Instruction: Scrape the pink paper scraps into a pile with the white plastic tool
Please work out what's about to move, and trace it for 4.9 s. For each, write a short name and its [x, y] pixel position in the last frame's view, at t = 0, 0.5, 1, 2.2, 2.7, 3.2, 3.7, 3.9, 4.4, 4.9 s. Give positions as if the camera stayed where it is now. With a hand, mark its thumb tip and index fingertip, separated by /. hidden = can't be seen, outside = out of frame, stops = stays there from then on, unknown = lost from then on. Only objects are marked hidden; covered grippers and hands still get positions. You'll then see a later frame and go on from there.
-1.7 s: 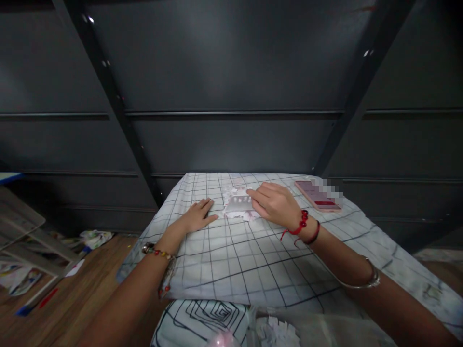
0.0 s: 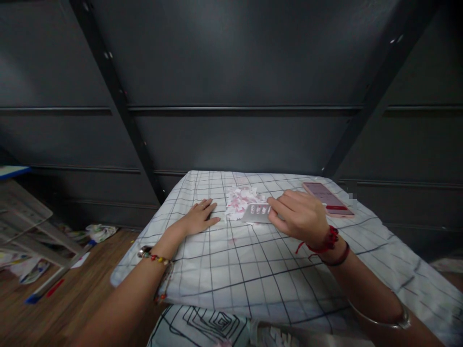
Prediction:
white plastic scraper: [258, 213] [252, 218] [250, 232] [284, 210] [276, 212] [276, 217] [270, 219] [274, 218] [274, 225] [257, 252]
pile of pink and white paper scraps: [242, 201] [243, 202] [244, 203] [247, 206] [246, 205] [246, 204] [245, 205] [246, 205] [249, 207] [250, 210]
left hand: [219, 219]/[216, 205] [219, 219]/[215, 205] [219, 219]/[216, 205] [218, 219]/[215, 204] [219, 219]/[215, 205] [219, 219]/[215, 205] [218, 219]/[216, 205] [218, 218]/[216, 205] [217, 220]/[215, 207] [207, 255]/[209, 230]
right hand: [272, 205]/[270, 208] [267, 211]/[264, 211] [265, 217]/[261, 222] [295, 198]/[299, 206] [291, 200]/[293, 208] [290, 202]/[290, 209] [286, 204]/[285, 210] [289, 203]/[287, 208] [293, 219]/[286, 222] [290, 253]/[276, 256]

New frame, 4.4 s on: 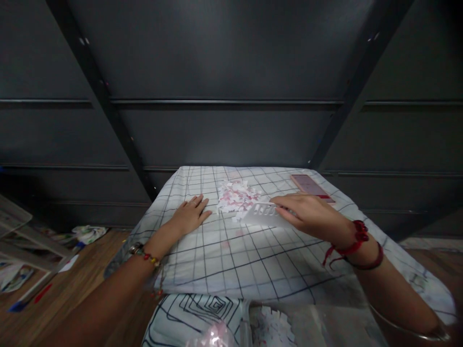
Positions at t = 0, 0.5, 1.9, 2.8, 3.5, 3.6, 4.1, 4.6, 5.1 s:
white plastic scraper: [262, 214] [246, 238] [257, 231] [226, 291] [261, 215] [261, 215] [258, 214] [260, 222] [261, 212]
left hand: [210, 213]/[207, 201] [200, 246]/[202, 223] [198, 243]/[201, 224] stops
right hand: [279, 207]/[273, 210] [276, 237]/[264, 241] [281, 225]/[270, 231] [265, 287]/[245, 288] [283, 211]/[270, 210] [282, 210]/[270, 208] [282, 212]/[268, 210] [285, 217]/[273, 218] [289, 211]/[272, 208]

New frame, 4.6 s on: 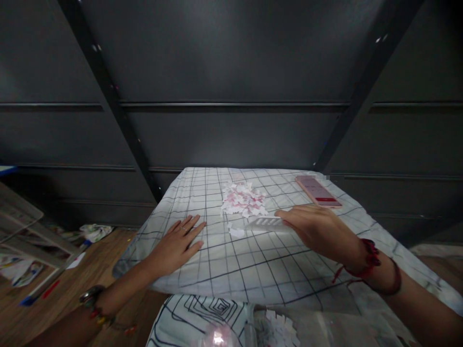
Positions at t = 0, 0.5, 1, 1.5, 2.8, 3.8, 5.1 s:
white plastic scraper: [265, 224] [267, 214] [261, 219] [256, 218] [259, 210] [263, 212] [260, 215]
right hand: [291, 219]/[278, 220] [296, 213]/[277, 210] [292, 216]/[273, 217] [285, 216]/[267, 214] [282, 208]/[265, 205] stops

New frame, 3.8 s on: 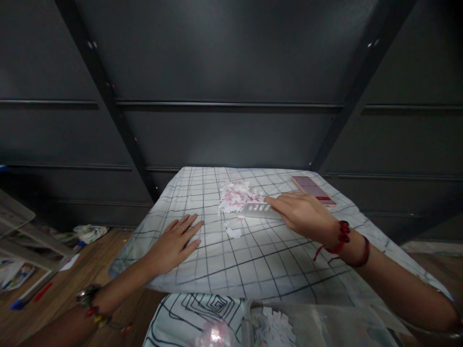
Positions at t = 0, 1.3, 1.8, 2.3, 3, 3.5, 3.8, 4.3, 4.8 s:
white plastic scraper: [259, 210] [257, 213] [258, 211] [256, 213] [250, 220] [249, 217] [249, 224] [249, 230] [248, 228]
right hand: [280, 206]/[264, 203] [278, 208]/[264, 205] [277, 206]/[265, 202] [272, 205]/[261, 202] [269, 214]/[257, 211] [264, 210]/[255, 207] [264, 216]/[257, 214] [265, 224]/[260, 226] [267, 222]/[258, 220]

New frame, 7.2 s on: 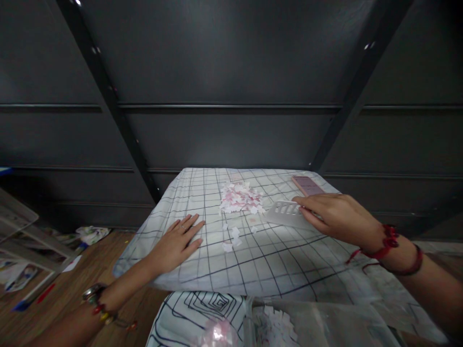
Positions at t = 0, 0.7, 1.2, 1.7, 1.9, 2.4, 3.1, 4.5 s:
white plastic scraper: [285, 213] [280, 223] [277, 227] [272, 224] [258, 222] [269, 217] [237, 221] [241, 219]
right hand: [303, 208]/[295, 205] [299, 217]/[290, 216] [296, 220]/[288, 219] [288, 217]/[281, 217] [278, 217]/[271, 216] [286, 216]/[280, 215] [251, 217]/[247, 215] [255, 212]/[248, 208]

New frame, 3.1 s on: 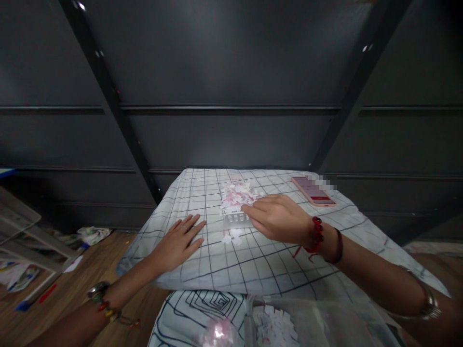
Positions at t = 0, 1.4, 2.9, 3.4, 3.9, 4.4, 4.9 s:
white plastic scraper: [237, 221] [241, 219] [250, 254] [262, 254] [271, 259] [300, 287] [301, 266]
left hand: [202, 240]/[205, 224] [202, 240]/[205, 224] [207, 250]/[212, 231] [224, 277]/[226, 239] [234, 285]/[236, 240] unknown
right hand: [252, 217]/[247, 215] [255, 212]/[248, 209] [268, 227]/[262, 238] [287, 231]/[278, 244] [296, 235]/[289, 248] [323, 261]/[322, 275] [329, 250]/[322, 258]

